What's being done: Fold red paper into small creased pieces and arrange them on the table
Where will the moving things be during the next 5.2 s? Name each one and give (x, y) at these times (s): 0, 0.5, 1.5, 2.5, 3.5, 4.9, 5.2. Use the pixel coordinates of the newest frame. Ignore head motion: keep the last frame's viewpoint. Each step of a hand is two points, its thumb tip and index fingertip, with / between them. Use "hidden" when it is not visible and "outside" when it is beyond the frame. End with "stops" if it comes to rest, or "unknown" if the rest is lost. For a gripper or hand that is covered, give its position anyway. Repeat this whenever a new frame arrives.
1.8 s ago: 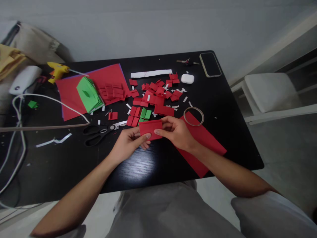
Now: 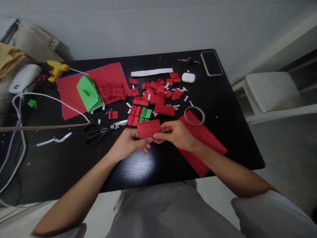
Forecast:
folded red paper square: (149, 129) (155, 124) (150, 132) (149, 135) (151, 133) (149, 141) (149, 145)
left hand: (155, 141)/(151, 143) (148, 138)/(144, 140) (151, 137)/(150, 134) (149, 129)/(148, 140) (150, 133)/(146, 131) (143, 148)/(149, 146) (144, 158)/(150, 150)
right hand: (152, 137)/(153, 133) (157, 129)/(159, 127) (151, 134)/(152, 132) (151, 140)/(151, 131) (152, 132)/(155, 124) (157, 144)/(148, 145) (158, 157)/(149, 148)

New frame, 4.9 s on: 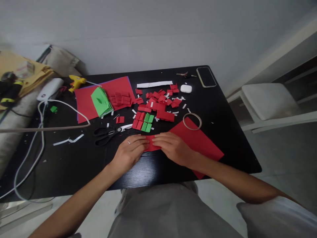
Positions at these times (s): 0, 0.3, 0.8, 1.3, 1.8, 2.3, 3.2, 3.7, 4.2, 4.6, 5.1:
folded red paper square: (151, 143) (151, 147) (151, 147) (152, 147) (150, 148) (149, 147) (150, 148) (149, 149) (147, 145) stops
thin tape roll: (192, 122) (192, 122) (192, 122) (192, 122) (192, 122) (192, 122) (192, 122) (192, 122) (192, 122) (198, 119) (195, 118)
left hand: (146, 149)/(152, 148) (146, 159)/(152, 152) (146, 157)/(149, 153) (148, 155)/(151, 143) (144, 155)/(149, 141) (144, 152)/(149, 142) (144, 152)/(149, 142) (146, 157)/(148, 144) (145, 139)/(147, 135) (125, 136)/(127, 136) (114, 133)/(115, 133)
right hand: (158, 145)/(150, 146) (159, 158)/(151, 150) (155, 152)/(153, 150) (156, 152)/(154, 147) (157, 152)/(151, 143) (159, 152)/(148, 146) (155, 152)/(151, 147) (154, 158)/(150, 154) (172, 137)/(169, 133) (183, 137)/(186, 122) (175, 141)/(174, 126)

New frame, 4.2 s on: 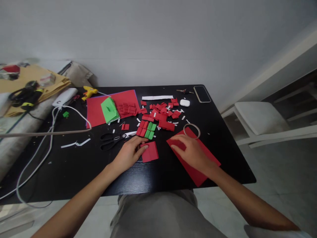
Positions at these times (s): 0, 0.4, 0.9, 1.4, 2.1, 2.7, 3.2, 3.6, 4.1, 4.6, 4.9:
thin tape roll: (192, 131) (195, 129) (192, 128) (192, 128) (191, 128) (169, 126) (165, 128) (165, 134) (167, 133) (167, 133) (165, 136)
black-handled scissors: (117, 138) (117, 138) (117, 138) (117, 138) (117, 138) (118, 137) (109, 139) (123, 137) (131, 135) (133, 139) (134, 141)
left hand: (147, 146)/(149, 142) (129, 142)/(130, 142) (119, 139)/(119, 139) (122, 136)/(122, 137) (138, 132)/(138, 135) (111, 143)/(113, 139) (102, 146)/(98, 147) (122, 150)/(115, 143) (126, 148)/(124, 146) (128, 154)/(123, 146) (124, 150)/(125, 144)
right hand: (172, 145)/(169, 141) (182, 146)/(185, 132) (175, 149)/(174, 135) (168, 132)/(165, 121) (187, 131)/(185, 121) (171, 127)/(167, 117) (163, 143)/(161, 120) (163, 144)/(159, 125) (164, 146)/(164, 119) (165, 143)/(161, 124) (163, 144)/(158, 125)

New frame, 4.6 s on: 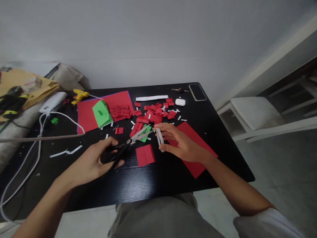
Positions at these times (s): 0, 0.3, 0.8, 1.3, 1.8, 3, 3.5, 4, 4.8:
thin tape roll: (160, 138) (159, 141) (159, 142) (158, 140) (158, 142) (166, 146) (183, 142) stops
black-handled scissors: (126, 145) (128, 146) (129, 147) (126, 148) (125, 147) (115, 139) (109, 140) stops
small white tape piece: hidden hidden hidden hidden hidden hidden hidden (150, 129) (140, 129)
left hand: (122, 161)/(116, 152) (118, 157)/(118, 150) (119, 155)/(120, 150) (116, 159)/(117, 151) (115, 156)/(116, 149) (111, 148)/(108, 146) (105, 147)/(105, 147) (149, 133)/(150, 134) (141, 133)/(140, 134)
right hand: (160, 148)/(154, 127) (158, 149)/(152, 128) (157, 151)/(151, 130) (158, 150)/(153, 132) (158, 148)/(153, 128) (166, 159)/(160, 140) (174, 146)/(171, 130) (159, 151)/(150, 128) (155, 118)/(145, 118)

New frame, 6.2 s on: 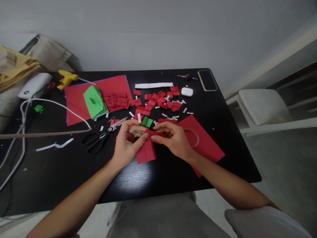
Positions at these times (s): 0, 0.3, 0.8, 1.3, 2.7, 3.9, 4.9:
red paper strip with white tape: (156, 134) (157, 133) (158, 138) (158, 139) (158, 141) (153, 142) (153, 142)
left hand: (149, 134)/(139, 124) (146, 133)/(144, 135) (149, 136)/(150, 139) (148, 136)/(149, 139) (151, 135)/(145, 144) (151, 135)/(148, 137) (151, 137)/(149, 137)
right hand: (150, 137)/(153, 130) (154, 131)/(153, 124) stops

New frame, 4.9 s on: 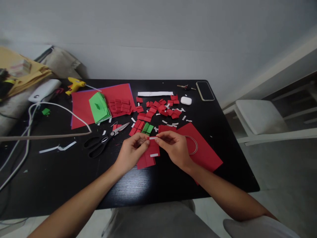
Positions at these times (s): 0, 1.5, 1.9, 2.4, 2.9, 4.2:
right hand: (155, 139)/(156, 137) (155, 139)/(157, 137) (155, 139)/(157, 137) (157, 141)/(153, 139) (157, 143)/(149, 141) (163, 135)/(159, 137)

